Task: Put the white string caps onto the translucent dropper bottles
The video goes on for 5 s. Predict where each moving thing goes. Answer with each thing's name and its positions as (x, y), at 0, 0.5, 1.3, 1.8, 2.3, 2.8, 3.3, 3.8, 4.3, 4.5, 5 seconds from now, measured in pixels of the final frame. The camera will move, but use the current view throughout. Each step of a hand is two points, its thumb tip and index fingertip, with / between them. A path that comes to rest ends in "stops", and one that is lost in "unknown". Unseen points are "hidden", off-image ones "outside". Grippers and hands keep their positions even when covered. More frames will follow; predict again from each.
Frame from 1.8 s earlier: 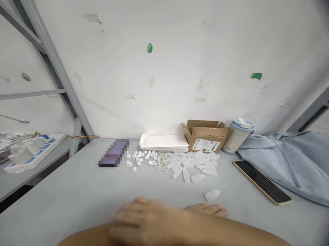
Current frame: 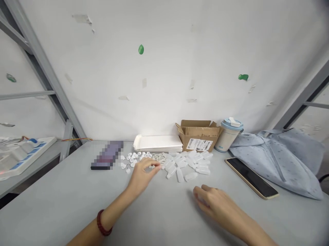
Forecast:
translucent dropper bottle: (185, 188) (170, 184) (175, 184) (171, 181) (170, 182) (170, 181) (160, 190) (134, 187) stops
white string cap: (161, 165) (169, 179) (170, 178) (170, 177) (169, 177) (169, 175) (160, 180) (142, 175) stops
left hand: (161, 166)/(161, 167) (167, 177)/(170, 179) (169, 185)/(174, 184) (168, 181)/(173, 186) (169, 179)/(170, 182) (168, 181)/(171, 182) (159, 180)/(156, 187) (138, 181)/(133, 181) (140, 178)/(135, 180) (141, 174)/(133, 177) (143, 161)/(142, 166)
right hand: (200, 199)/(199, 203) (172, 188)/(173, 190) (172, 187)/(170, 182) (171, 185)/(169, 182) (169, 186)/(169, 186) (169, 188)/(166, 174) (167, 193)/(165, 178) (171, 185)/(167, 174) (170, 187)/(166, 177) (172, 184)/(167, 178) (176, 180)/(168, 176)

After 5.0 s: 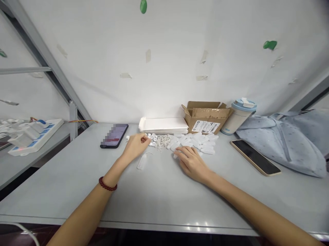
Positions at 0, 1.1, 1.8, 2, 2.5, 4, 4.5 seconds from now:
translucent dropper bottle: (176, 156) (176, 156) (176, 157) (176, 159) (175, 160) (177, 159) (171, 161)
white string cap: hidden hidden (169, 150) (172, 154) (171, 153) (177, 151) (172, 152)
left hand: (149, 141)/(148, 145) (154, 141)/(159, 141) (171, 152)/(169, 152) (174, 155)/(173, 159) (174, 155)/(171, 160) (173, 160)/(179, 152) (169, 166)/(175, 153)
right hand: (182, 159)/(174, 155) (184, 158)/(173, 154) (180, 163)/(175, 155) (179, 165)/(175, 156) (177, 167)/(175, 158) (179, 160)/(178, 155) (173, 171)/(172, 156)

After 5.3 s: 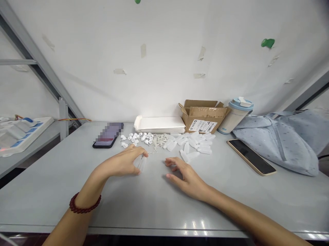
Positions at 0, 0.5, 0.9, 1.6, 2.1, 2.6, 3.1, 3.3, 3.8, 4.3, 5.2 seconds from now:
left hand: (138, 171)/(147, 158) (146, 163)/(149, 154) (147, 161)/(146, 154) (140, 173)/(146, 156) (141, 175)/(144, 156) (137, 174)/(143, 156) (136, 175)/(140, 159) (136, 176)/(140, 159) (137, 177)/(139, 158) (147, 144)/(152, 143) (157, 140)/(158, 137)
right hand: (168, 175)/(164, 161) (168, 173)/(165, 162) (173, 167)/(169, 158) (172, 167)/(169, 160) (173, 167)/(169, 159) (167, 178)/(161, 165) (144, 177)/(144, 162) (143, 177)/(145, 164) (141, 179)/(145, 160) (180, 154)/(178, 151) (183, 157)/(185, 156)

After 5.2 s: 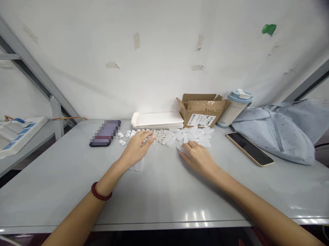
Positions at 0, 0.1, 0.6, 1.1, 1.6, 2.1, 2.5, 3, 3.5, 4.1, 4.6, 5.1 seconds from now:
translucent dropper bottle: (182, 150) (182, 150) (181, 150) (180, 150) (181, 148) (175, 148) (174, 150) (173, 156) (173, 157) (172, 157) (175, 159) (164, 158)
white string cap: (153, 135) (154, 133) (154, 130) (156, 129) (157, 132) (166, 146) (166, 148) (169, 153) (169, 154) (169, 154) (174, 150) (165, 149)
left hand: (155, 136)/(156, 133) (154, 134)/(156, 131) (151, 131)/(155, 129) (154, 134)/(157, 128) (154, 135)/(160, 131) (159, 147)/(168, 148) (161, 148)/(168, 150) (172, 155)/(172, 156) (171, 156)/(171, 159) (170, 157)/(172, 161) (175, 165)/(177, 150) (165, 165)/(169, 151)
right hand: (183, 152)/(184, 151) (182, 152)/(185, 152) (182, 153)/(184, 152) (181, 153)/(183, 153) (181, 151)/(181, 148) (177, 153)/(174, 145) (178, 154)/(172, 145) (175, 161)/(169, 152) (174, 163)/(168, 155) (174, 163)/(168, 154) (177, 155)/(169, 151) (170, 163)/(165, 157)

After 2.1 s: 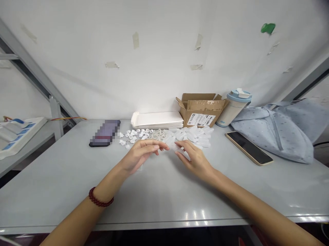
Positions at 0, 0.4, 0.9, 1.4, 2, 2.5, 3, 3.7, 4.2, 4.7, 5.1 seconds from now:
translucent dropper bottle: (175, 148) (173, 149) (173, 155) (172, 156) (172, 156) (175, 157) (164, 158) (145, 162) (146, 163) stops
white string cap: (166, 146) (166, 147) (169, 153) (168, 154) (169, 154) (173, 149) (165, 149) hidden hidden hidden hidden
left hand: (159, 146)/(168, 147) (161, 148)/(168, 149) (171, 155)/(172, 156) (171, 155)/(171, 159) (170, 156)/(171, 160) (175, 165)/(176, 150) (164, 164)/(169, 150) (147, 170)/(151, 158) (148, 173)/(153, 158) (151, 142)/(157, 141) (149, 141)/(158, 140)
right hand: (177, 152)/(174, 144) (178, 153)/(171, 144) (174, 161)/(169, 152) (174, 162)/(167, 154) (174, 163)/(167, 154) (177, 154)/(168, 150) (170, 162)/(165, 156) (168, 161)/(166, 164) (168, 161)/(167, 164) (171, 154)/(165, 144) (169, 155)/(168, 147)

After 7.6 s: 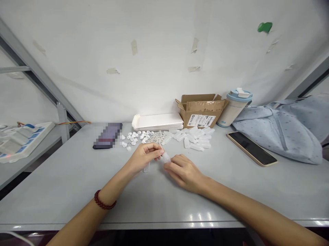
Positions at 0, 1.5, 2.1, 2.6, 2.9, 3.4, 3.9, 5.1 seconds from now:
translucent dropper bottle: (166, 158) (171, 155) (171, 156) (170, 157) (166, 158) (153, 163) stops
white string cap: (162, 150) (169, 147) (171, 148) (170, 148) (167, 150) (154, 155) stops
left hand: (165, 151)/(163, 155) (168, 155)/(167, 155) (172, 164)/(173, 152) (172, 164)/(174, 150) (167, 163)/(170, 151) (154, 170)/(157, 156) (153, 172)/(156, 159) (146, 144)/(148, 145)
right hand: (168, 169)/(166, 171) (171, 157)/(169, 152) (171, 155)/(170, 152) (171, 156)/(168, 151) (168, 160)/(164, 153) (163, 179)/(157, 159) (163, 184)/(155, 164) (163, 190)/(153, 177)

